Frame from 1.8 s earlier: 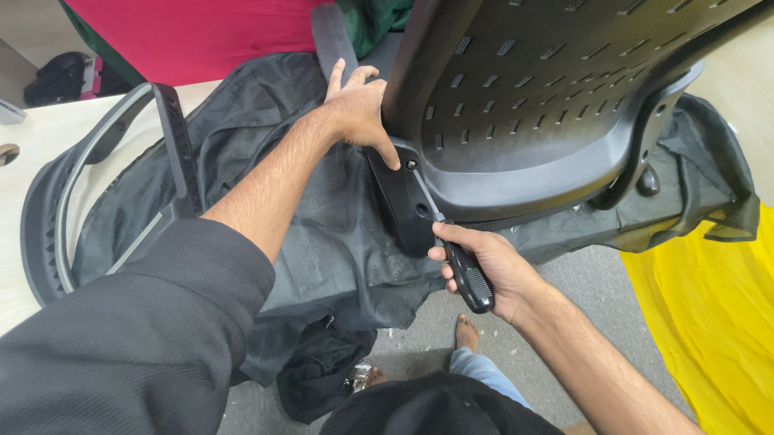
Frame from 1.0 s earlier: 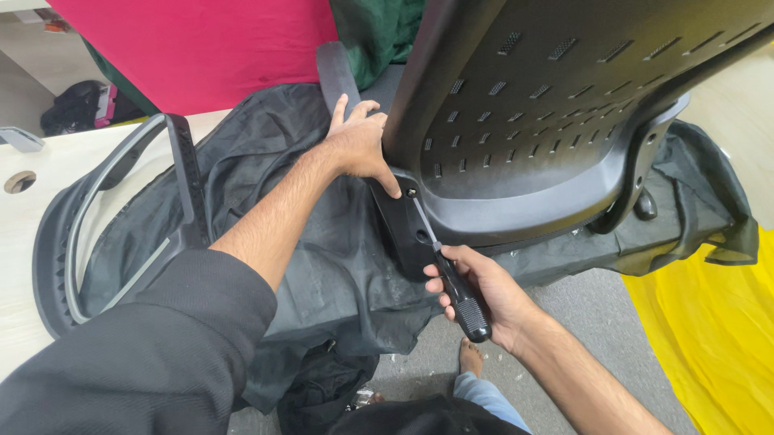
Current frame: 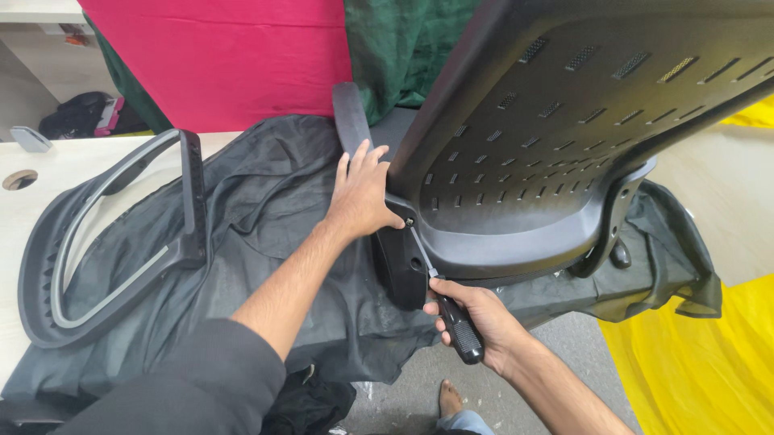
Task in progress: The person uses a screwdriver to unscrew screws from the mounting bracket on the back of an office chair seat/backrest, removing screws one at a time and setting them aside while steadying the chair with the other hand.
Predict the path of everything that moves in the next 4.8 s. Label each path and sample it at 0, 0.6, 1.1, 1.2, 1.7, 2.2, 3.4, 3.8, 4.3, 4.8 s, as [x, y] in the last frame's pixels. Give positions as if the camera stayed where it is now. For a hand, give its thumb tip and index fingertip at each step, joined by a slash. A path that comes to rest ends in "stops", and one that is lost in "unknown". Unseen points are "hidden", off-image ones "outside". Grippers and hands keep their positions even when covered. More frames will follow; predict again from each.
long black-handled screwdriver: [445, 302] [430, 308] [431, 309] [435, 307] [443, 303] [448, 301] [474, 312] [475, 308] [491, 300] [546, 294]
small metal screw: [409, 221] [405, 227] [404, 227] [405, 225] [408, 228] [409, 227] [398, 231] [398, 233] [396, 227] [516, 292]
left hand: [401, 225]/[392, 158] [411, 237]/[401, 238] [403, 236]/[403, 236] [407, 237]/[401, 240] [404, 237]/[404, 241] [407, 235]/[404, 238] [409, 231]/[396, 234] [407, 232]/[396, 232] [405, 236]/[396, 243] [522, 294]/[515, 294]
right hand: [435, 279]/[430, 297] [421, 288]/[413, 307] [432, 298]/[423, 312] [429, 297]/[426, 310] [450, 285]/[425, 308] [441, 284]/[432, 306] [461, 297]/[459, 314] [463, 293]/[459, 311] [472, 292]/[476, 301] [524, 287]/[532, 299]

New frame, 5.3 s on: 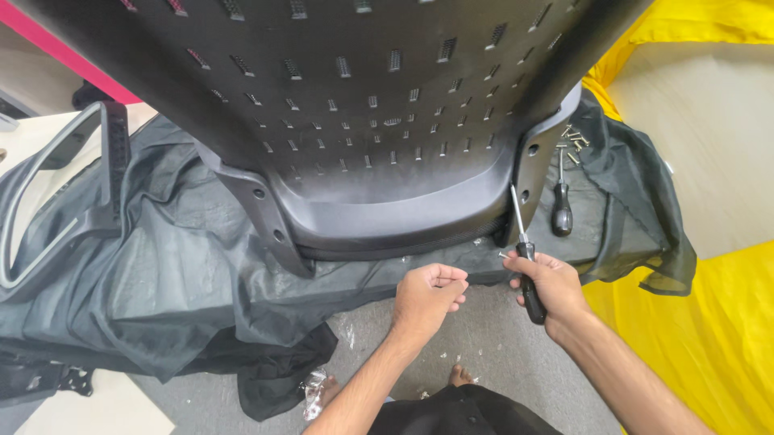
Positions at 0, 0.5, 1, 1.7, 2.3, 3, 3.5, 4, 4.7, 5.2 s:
long black-handled screwdriver: [527, 261] [582, 270] [585, 209] [369, 315] [292, 314] [284, 312] [281, 311] [280, 312] [283, 313] [273, 318]
small metal screw: [502, 255] [555, 261] [543, 185] hidden hidden hidden hidden hidden hidden hidden
left hand: [462, 283]/[464, 279] [445, 306]/[445, 300] [444, 296]/[444, 289] [290, 263]/[275, 253] [273, 221]/[263, 191] [270, 210]/[288, 202] [271, 209]/[288, 202] [269, 209]/[287, 203] [290, 264]/[291, 270] [285, 260]/[296, 265]
right hand: [506, 260]/[507, 260] [562, 266]/[558, 272] [580, 193]/[574, 201] [360, 305]/[353, 321] [285, 296]/[279, 311] [289, 287]/[271, 307] [268, 289]/[271, 311] [273, 293]/[272, 311] [264, 297]/[281, 314] [277, 302]/[260, 318]

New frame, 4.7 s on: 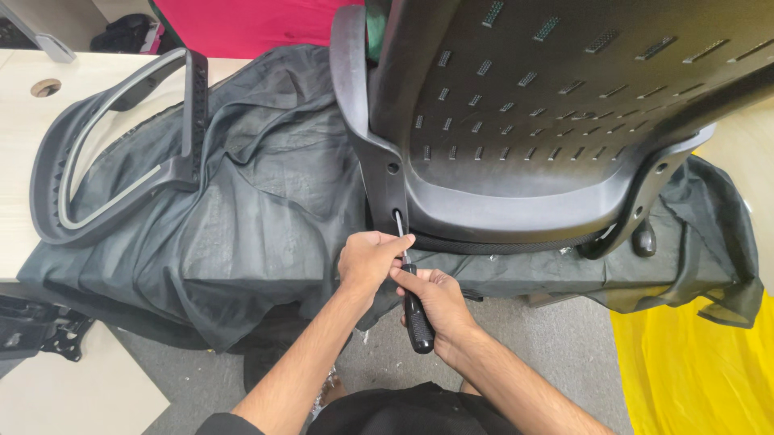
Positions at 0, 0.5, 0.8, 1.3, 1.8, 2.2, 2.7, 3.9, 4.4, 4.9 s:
left hand: [410, 240]/[401, 247] [399, 236]/[402, 243] [401, 236]/[402, 245] [403, 236]/[403, 245] [403, 239]/[402, 245] [400, 238]/[401, 244] [406, 241]/[403, 247] [410, 241]/[404, 246] [403, 233]/[402, 237] [402, 188]/[392, 178]
right hand: [393, 269]/[406, 288] [410, 275]/[384, 290] [407, 275]/[389, 291] [398, 274]/[395, 294] [400, 273]/[409, 292] [404, 271]/[386, 291] [399, 272]/[409, 290] [405, 269]/[404, 288] [416, 264]/[400, 282] [422, 265]/[400, 280]

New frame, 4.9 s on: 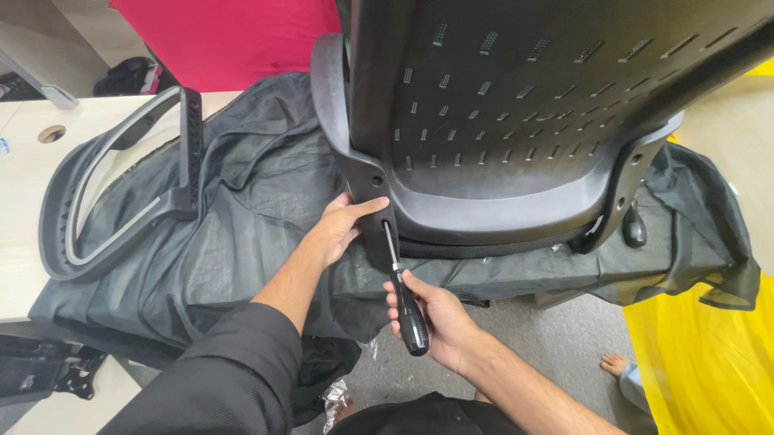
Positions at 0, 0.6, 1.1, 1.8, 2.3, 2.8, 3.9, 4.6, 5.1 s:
left hand: [383, 200]/[376, 192] [380, 202]/[378, 192] [381, 201]/[377, 196] [380, 201]/[379, 194] [380, 201]/[379, 194] [380, 201]/[379, 193] [380, 200]/[377, 195] [275, 187]/[334, 201] [246, 164]/[308, 176]

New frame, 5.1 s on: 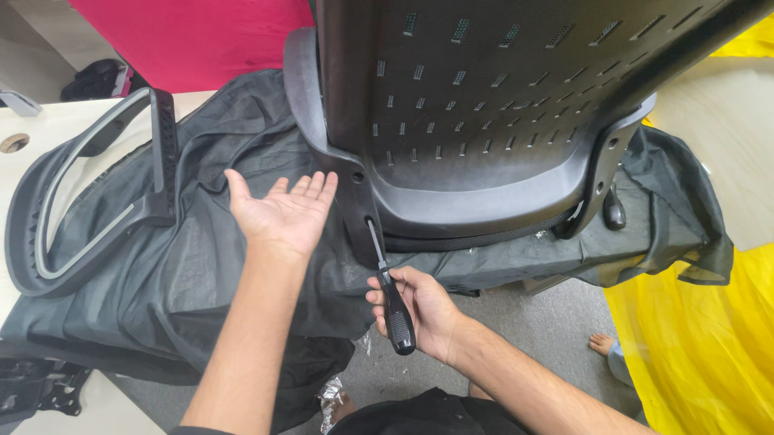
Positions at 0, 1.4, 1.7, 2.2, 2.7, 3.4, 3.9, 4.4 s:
left hand: [221, 167]/[289, 176] [378, 239]/[370, 237] [372, 234]/[357, 228] [365, 195]/[358, 184] [370, 195]/[361, 186] stops
right hand: [394, 270]/[371, 283] [375, 274]/[370, 288] [381, 277]/[359, 295] [377, 276]/[379, 295] [372, 282]/[370, 299] [384, 274]/[376, 291] stops

